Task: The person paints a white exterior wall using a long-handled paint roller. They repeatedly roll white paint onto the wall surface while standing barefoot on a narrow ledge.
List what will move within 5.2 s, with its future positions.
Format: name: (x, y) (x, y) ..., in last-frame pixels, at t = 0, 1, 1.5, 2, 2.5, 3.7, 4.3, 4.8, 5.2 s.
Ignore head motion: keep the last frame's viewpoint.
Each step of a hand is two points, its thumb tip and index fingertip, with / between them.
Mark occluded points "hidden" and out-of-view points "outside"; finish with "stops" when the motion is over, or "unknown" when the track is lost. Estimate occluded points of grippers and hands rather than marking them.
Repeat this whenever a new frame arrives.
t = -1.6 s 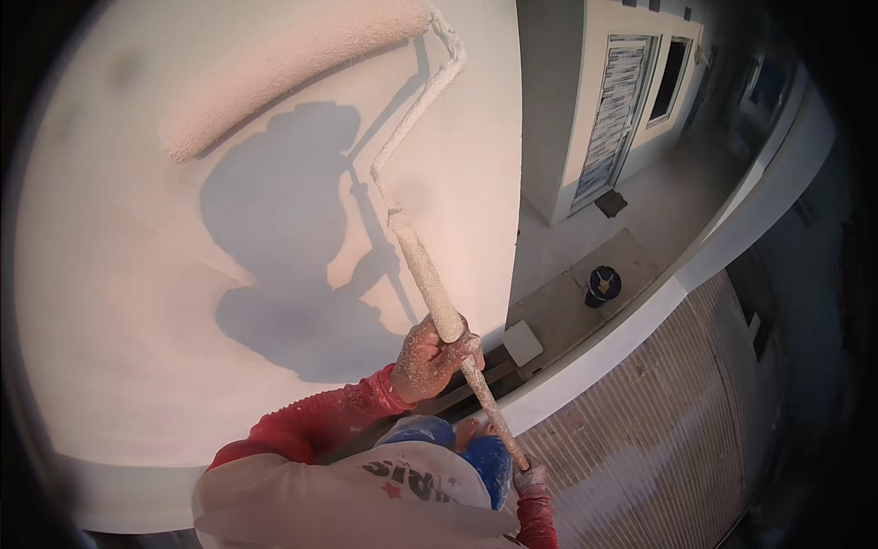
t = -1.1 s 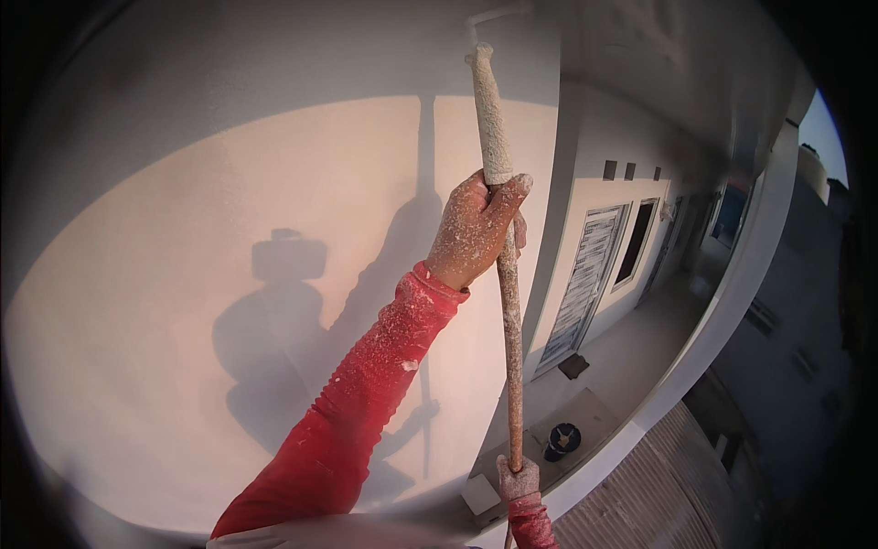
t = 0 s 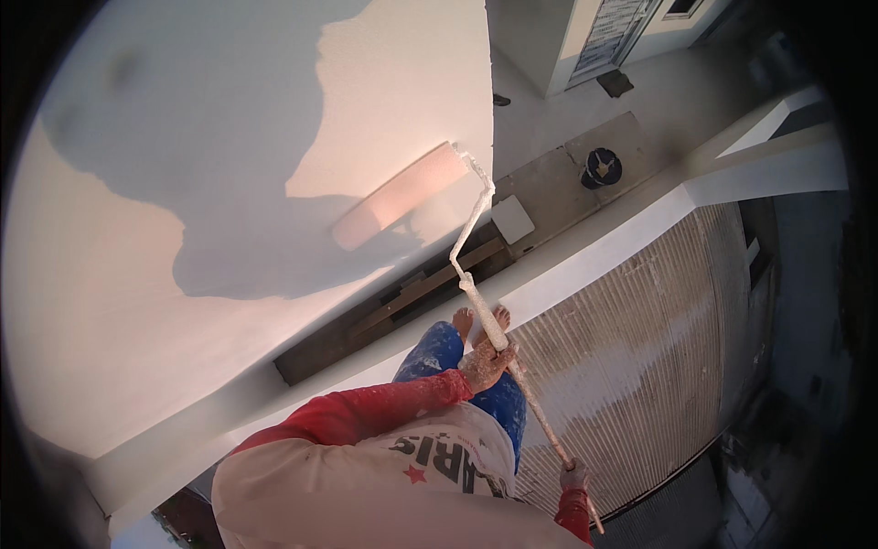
long-handled paint roller: (499, 346) (501, 321) (493, 330) (501, 150) hidden (546, 345) (521, 326) (545, 304) (554, 280)
left hand: (514, 347)/(512, 344) (483, 268)/(482, 276) (499, 326)/(500, 312) (525, 285)/(514, 248) unknown
right hand: (566, 464)/(569, 469) (538, 402)/(545, 406) (548, 439)/(554, 439) (517, 351)/(524, 350) (578, 271)/(588, 280) (584, 443)/(591, 446) (538, 394)/(545, 398) (559, 416)/(560, 418) (567, 327)/(566, 328)

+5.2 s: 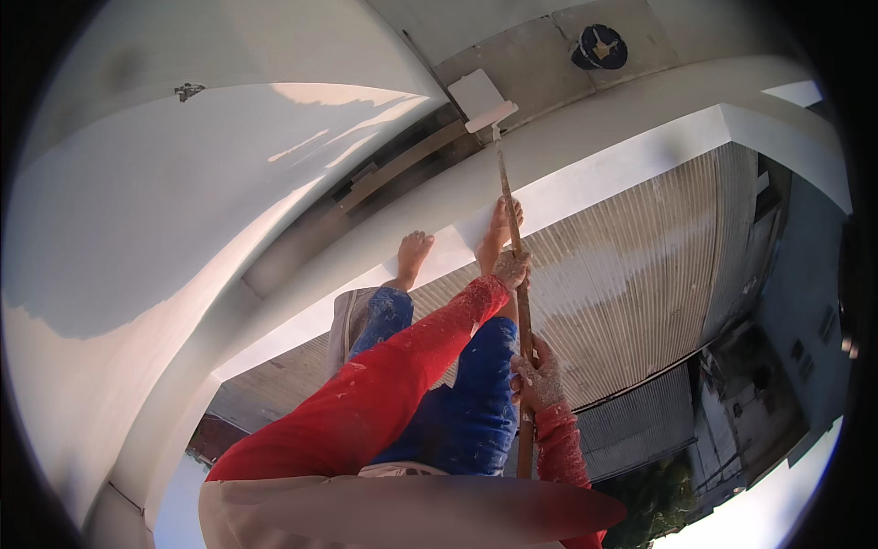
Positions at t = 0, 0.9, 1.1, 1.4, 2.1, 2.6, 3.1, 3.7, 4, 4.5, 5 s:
long-handled paint roller: (516, 247) (535, 168) (535, 161) (533, 159) (516, 130) (524, 140) (530, 141) (533, 145) (528, 137) (534, 147) (519, 133)
left hand: (531, 257)/(523, 244) (430, 320)/(419, 306) (447, 334)/(434, 321) (457, 338)/(446, 329) (464, 342)/(455, 334) stops
right hand: (515, 358)/(518, 345) (549, 216)/(554, 221) (552, 204)/(557, 210) (552, 201)/(555, 210) (539, 171)/(543, 178) (553, 187)/(555, 197) (564, 195)/(567, 203) (558, 189)/(564, 195) (557, 181)/(563, 189) (563, 187)/(569, 195) (550, 178)/(552, 185)

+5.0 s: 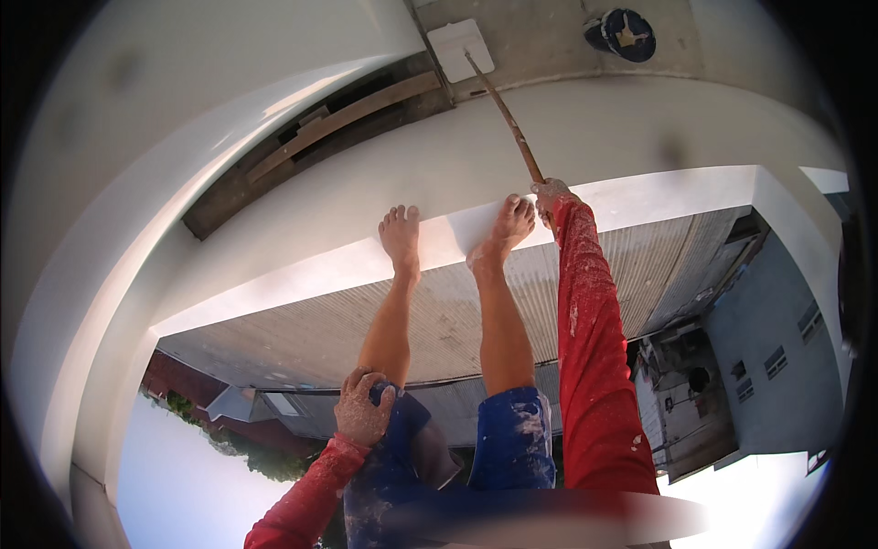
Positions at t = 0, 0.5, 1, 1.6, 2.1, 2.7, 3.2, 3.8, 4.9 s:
long-handled paint roller: (508, 118) (519, 145) (511, 127) (504, 196) (420, 237) (345, 249) (310, 236) (309, 236) (310, 326)
left hand: (390, 393)/(381, 380) (389, 393)/(380, 382) (386, 387)/(377, 375) (324, 334)/(319, 326) (290, 312)/(289, 301) (248, 297)/(250, 291) (254, 278)/(257, 272) (315, 227)/(317, 226) (329, 402)/(333, 407)
right hand: (533, 186)/(534, 194) (544, 213)/(547, 223) (536, 210)/(537, 218) (509, 321)/(516, 319) (429, 362)/(441, 354) (352, 343)/(363, 338) (323, 317)/(332, 318) (326, 332)/(333, 323) outside/(406, 547)

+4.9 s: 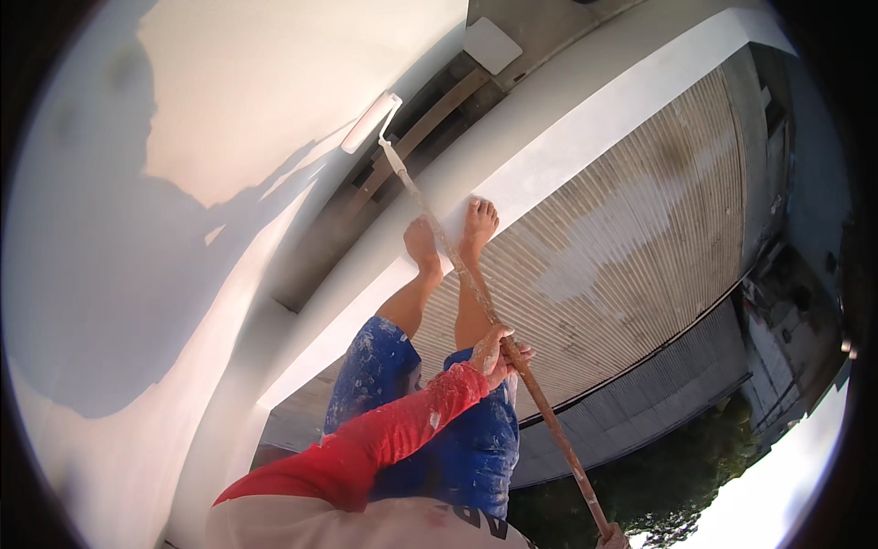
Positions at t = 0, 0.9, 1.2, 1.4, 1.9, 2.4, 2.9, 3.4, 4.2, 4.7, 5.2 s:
long-handled paint roller: (461, 269) (464, 303) (456, 264) (452, 233) (450, 163) (465, 165) (499, 264) (503, 334) (472, 172) (482, 157) (511, 239)
left hand: (509, 326)/(513, 337) (489, 312)/(491, 327) (446, 218)/(442, 224) (440, 211)/(434, 211) (453, 160)/(463, 178) (457, 148)/(467, 166) (548, 336)/(547, 343) (595, 487)/(591, 492) (472, 162)/(474, 174) (461, 134)/(471, 149) (555, 287)/(557, 299)
right hand: (600, 531)/(608, 523) (568, 530)/(573, 530) (518, 469)/(530, 467) (506, 406)/(518, 402) (482, 261)/(492, 257) (514, 296)/(525, 294) (589, 478)/(597, 477) outside (508, 274)/(521, 270) (531, 262)/(541, 259) (625, 477)/(634, 478)

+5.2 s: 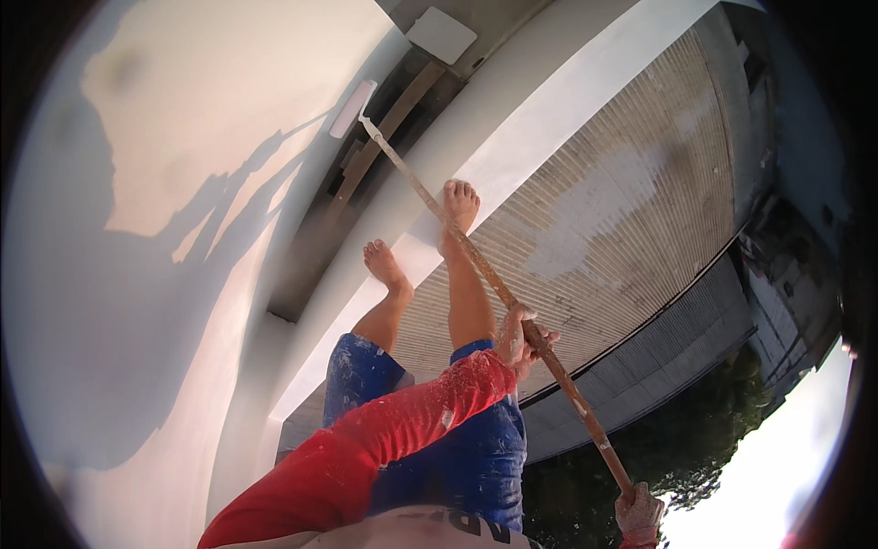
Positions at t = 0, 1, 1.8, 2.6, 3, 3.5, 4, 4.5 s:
long-handled paint roller: (475, 255) (440, 214) (457, 176) (486, 336) (461, 210) (447, 140) (477, 186) (511, 322)
left hand: (530, 312)/(534, 323) (438, 191)/(440, 201) (457, 162)/(461, 171) (561, 433)/(564, 445) (447, 182)/(457, 196) (423, 114)/(436, 125) (467, 162)/(478, 177) (635, 461)/(634, 472)
right hand: (624, 498)/(633, 498) (515, 383)/(528, 376) (549, 340)/(559, 331) outside (545, 368)/(559, 360) (496, 243)/(511, 240) (599, 396)/(612, 384) outside

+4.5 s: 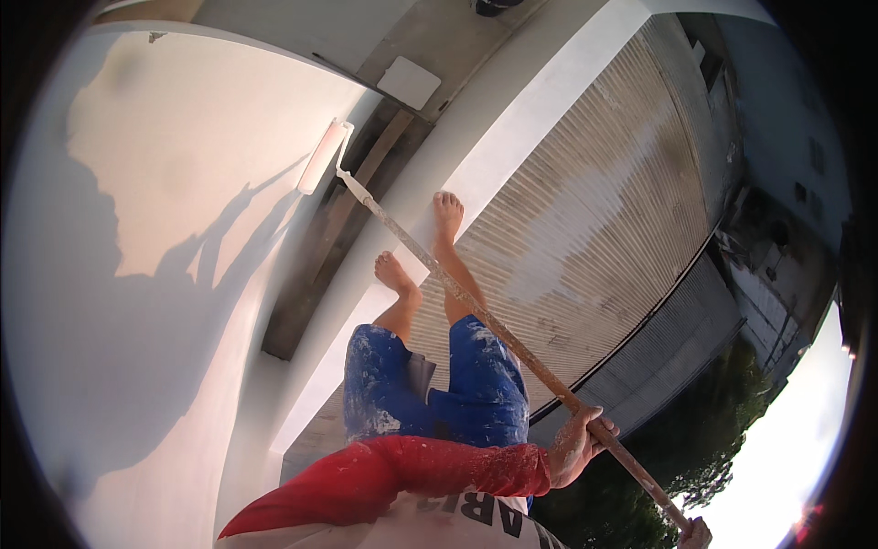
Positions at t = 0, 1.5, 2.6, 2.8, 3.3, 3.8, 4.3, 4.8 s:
long-handled paint roller: (480, 313) (426, 268) (417, 275) (390, 255) (378, 251) (410, 343) (459, 417) (411, 387)
left hand: (594, 403)/(597, 415) (436, 265)/(440, 271) (430, 276)/(437, 285) (392, 237)/(395, 245) (380, 227)/(382, 236) (461, 374)/(465, 377) outside (447, 400)/(456, 405)
right hand: (676, 513)/(684, 511) (539, 422)/(555, 414) (542, 418)/(556, 420) (460, 357)/(474, 356) (424, 331)/(437, 329) (556, 502)/(568, 496) outside (564, 548)/outside

